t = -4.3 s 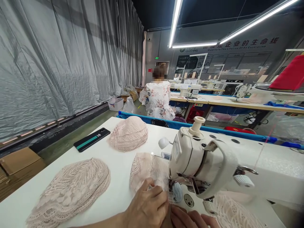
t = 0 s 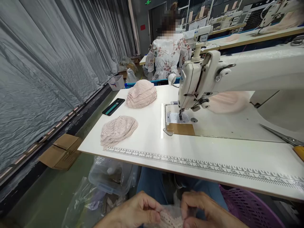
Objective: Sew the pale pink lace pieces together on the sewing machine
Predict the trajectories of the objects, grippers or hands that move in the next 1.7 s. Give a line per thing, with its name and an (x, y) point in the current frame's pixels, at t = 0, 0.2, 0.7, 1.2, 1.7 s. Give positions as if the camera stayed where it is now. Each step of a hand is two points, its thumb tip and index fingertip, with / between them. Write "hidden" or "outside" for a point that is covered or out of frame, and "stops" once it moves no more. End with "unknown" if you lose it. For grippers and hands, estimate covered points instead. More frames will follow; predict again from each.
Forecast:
pale pink lace piece with sheer lining: (171, 218) (169, 220) (163, 218) outside (171, 227)
left hand: (161, 218)/(169, 219) (161, 222)/(168, 220) (154, 217)/(158, 218) outside/(165, 225) (165, 227)/outside
right hand: (182, 225)/(188, 227) (179, 223)/(185, 222) (178, 222)/(183, 223) outside/(181, 227) (185, 215)/(182, 219)

